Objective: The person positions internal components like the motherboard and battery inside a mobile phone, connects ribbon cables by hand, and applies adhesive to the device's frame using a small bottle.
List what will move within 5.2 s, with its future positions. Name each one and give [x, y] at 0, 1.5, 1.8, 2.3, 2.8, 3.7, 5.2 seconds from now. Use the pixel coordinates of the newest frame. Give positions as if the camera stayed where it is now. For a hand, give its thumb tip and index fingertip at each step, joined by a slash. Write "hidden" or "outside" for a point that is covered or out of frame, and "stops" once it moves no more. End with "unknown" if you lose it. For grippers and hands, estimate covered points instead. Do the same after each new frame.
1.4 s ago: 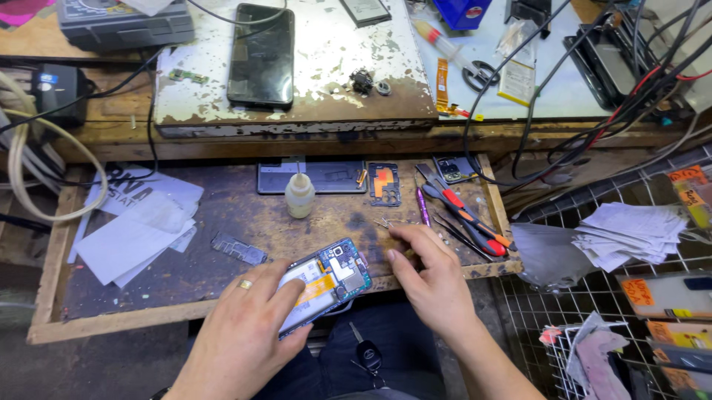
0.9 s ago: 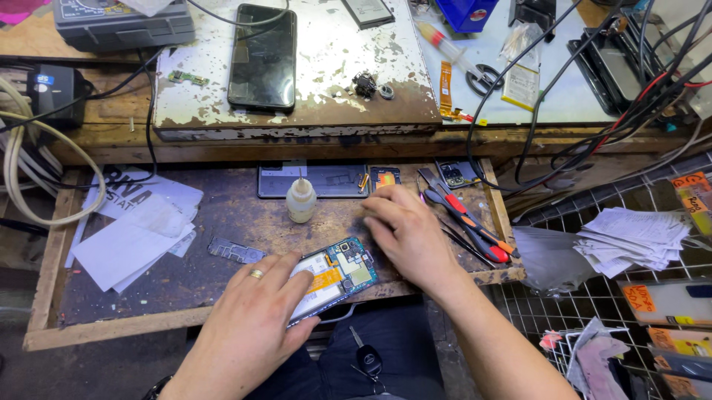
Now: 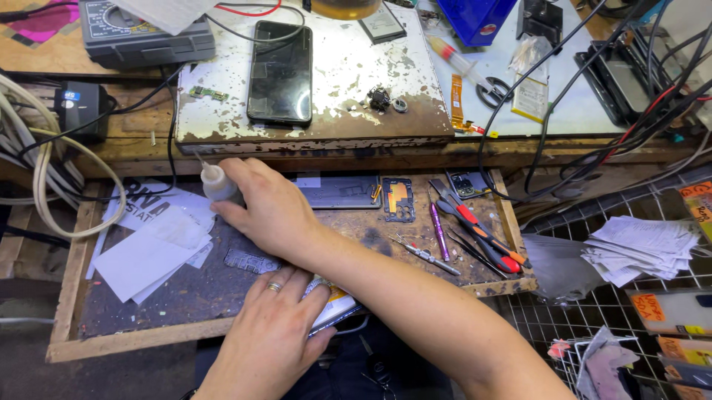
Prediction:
opened phone with orange ribbon cable: [326, 302] [280, 265] [321, 269] [334, 262] [324, 268] stops
small dark phone speaker cover: [249, 261] [368, 254] [412, 253] [419, 256] [382, 262] [350, 306] hidden
left hand: [329, 337]/[330, 287] [270, 301]/[265, 260] [312, 300]/[313, 263] [321, 296]/[328, 255] [247, 309]/[256, 277] [276, 339]/[275, 294] [268, 335]/[277, 289]
right hand: [215, 209]/[220, 172] [386, 276]/[386, 261] [430, 270]/[430, 255] [432, 268]/[427, 251] [409, 270]/[403, 254] [373, 303]/[356, 284] [369, 325]/[348, 292]

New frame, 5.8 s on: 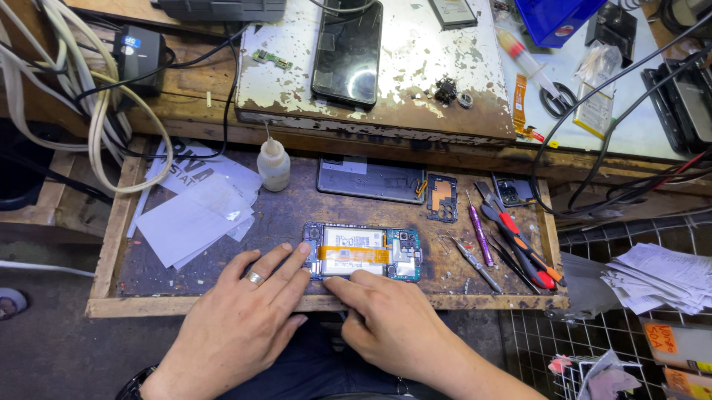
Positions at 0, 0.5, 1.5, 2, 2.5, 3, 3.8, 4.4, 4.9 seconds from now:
small dark phone speaker cover: hidden [336, 318] [310, 247] [307, 250] stops
left hand: [301, 322]/[302, 268] [296, 324]/[298, 273] [297, 323]/[297, 276] [294, 320]/[294, 277] [291, 321]/[292, 287] [303, 330]/[300, 273] [296, 324]/[298, 267] [289, 325]/[290, 269] [288, 328]/[297, 268]
right hand: [350, 317]/[331, 288] [348, 292]/[336, 273] [317, 222]/[307, 215] [304, 232]/[298, 219] [311, 233]/[301, 220] [311, 235]/[305, 221] [316, 275]/[309, 246] [326, 294]/[303, 273] [326, 295]/[301, 273]

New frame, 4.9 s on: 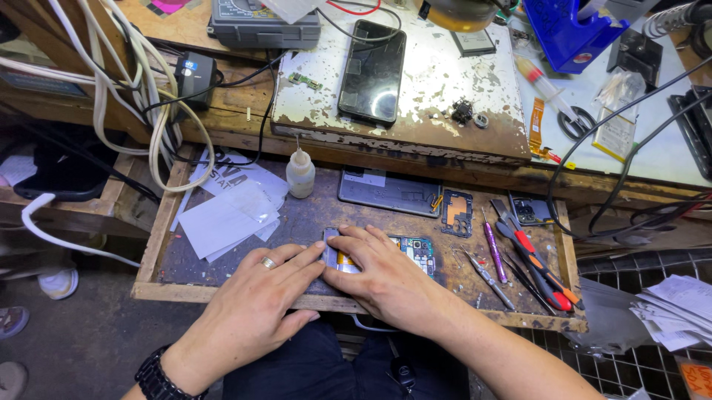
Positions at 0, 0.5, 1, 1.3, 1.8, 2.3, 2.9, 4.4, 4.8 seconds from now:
small dark phone speaker cover: [330, 251] [331, 251] [320, 249] [319, 248] [312, 252] [282, 233] [327, 251] stops
silver precision screwdriver: [489, 281] [489, 281] [489, 281] [489, 281] [489, 281] [489, 281] [489, 281] [489, 281] [492, 263]
left hand: [312, 320]/[322, 265] [311, 321]/[323, 269] [303, 320]/[312, 253] [293, 322]/[303, 258] [288, 321]/[305, 257] [269, 299]/[271, 236] [300, 304]/[311, 247] [313, 315]/[326, 265] [314, 309]/[326, 264]
right hand: [347, 294]/[325, 271] [348, 294]/[325, 269] [333, 279]/[316, 252] [334, 276]/[316, 253] [326, 276]/[308, 254] [301, 265]/[282, 238] [335, 279]/[331, 231] [353, 289]/[349, 253] [484, 282]/[488, 267]

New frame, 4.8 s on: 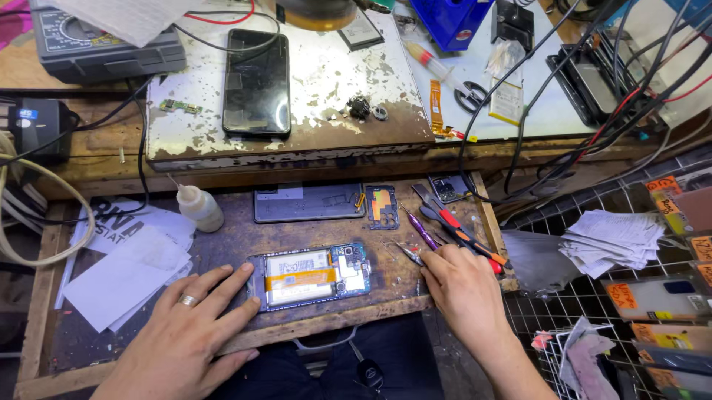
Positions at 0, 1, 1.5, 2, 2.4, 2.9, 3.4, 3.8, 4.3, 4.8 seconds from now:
silver precision screwdriver: [418, 260] [371, 193] [279, 186] [253, 210] [238, 236] [239, 238] [254, 238] [269, 238] [262, 244] [256, 246]
left hand: [252, 354]/[255, 300] [250, 357]/[252, 303] [246, 358]/[248, 305] [249, 361]/[250, 305] [240, 366]/[243, 311] [241, 368]/[246, 309] stops
right hand: [425, 273]/[425, 258] [375, 191]/[397, 149] [292, 201]/[296, 204] [270, 232]/[276, 228] [261, 262]/[260, 256] [260, 263]/[259, 257] [264, 248]/[252, 235] [289, 243]/[298, 184] [284, 248]/[287, 202] [279, 249]/[282, 203]

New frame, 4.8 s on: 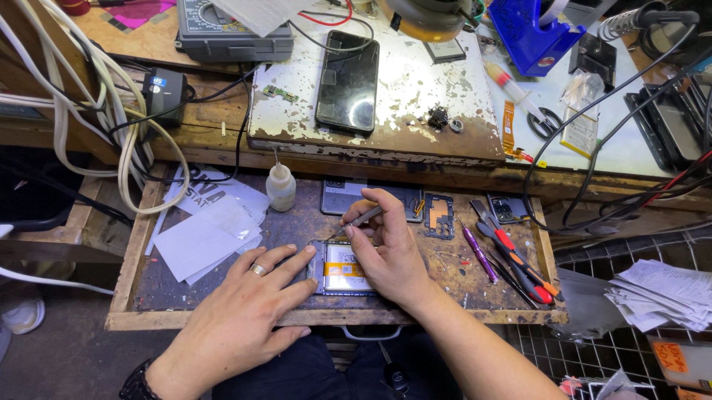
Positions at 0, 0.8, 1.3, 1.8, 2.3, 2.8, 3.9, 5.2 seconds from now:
silver precision screwdriver: [359, 220] hidden hidden hidden hidden hidden [383, 186] [332, 205]
right hand: [348, 233]/[361, 191] [328, 241]/[336, 231] [322, 238]/[328, 230] [318, 234]/[325, 225] [323, 233]/[334, 226] [333, 235]/[330, 225] [388, 207]/[388, 210] [330, 238]/[330, 231]

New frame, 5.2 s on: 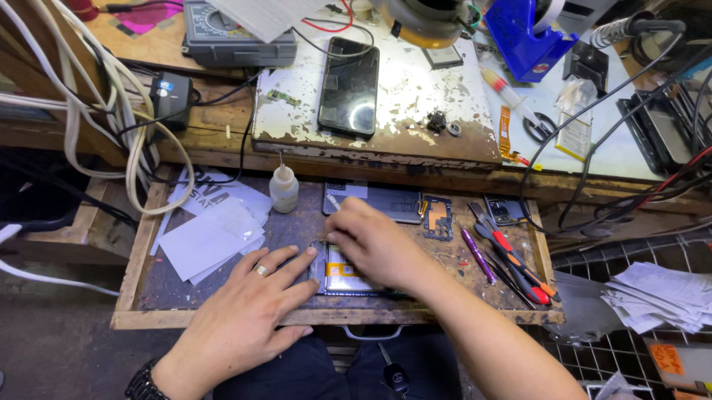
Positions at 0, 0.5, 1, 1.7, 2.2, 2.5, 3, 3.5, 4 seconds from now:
silver precision screwdriver: [335, 204] [320, 210] [314, 213] [336, 215] [336, 217] [336, 220] hidden hidden hidden
right hand: [333, 236]/[333, 230] [316, 242]/[319, 237] [316, 240]/[312, 236] [331, 224]/[342, 179] [330, 226]/[340, 186] [330, 229]/[338, 195] [310, 233]/[336, 226] [311, 236]/[319, 226] [317, 235]/[321, 228]

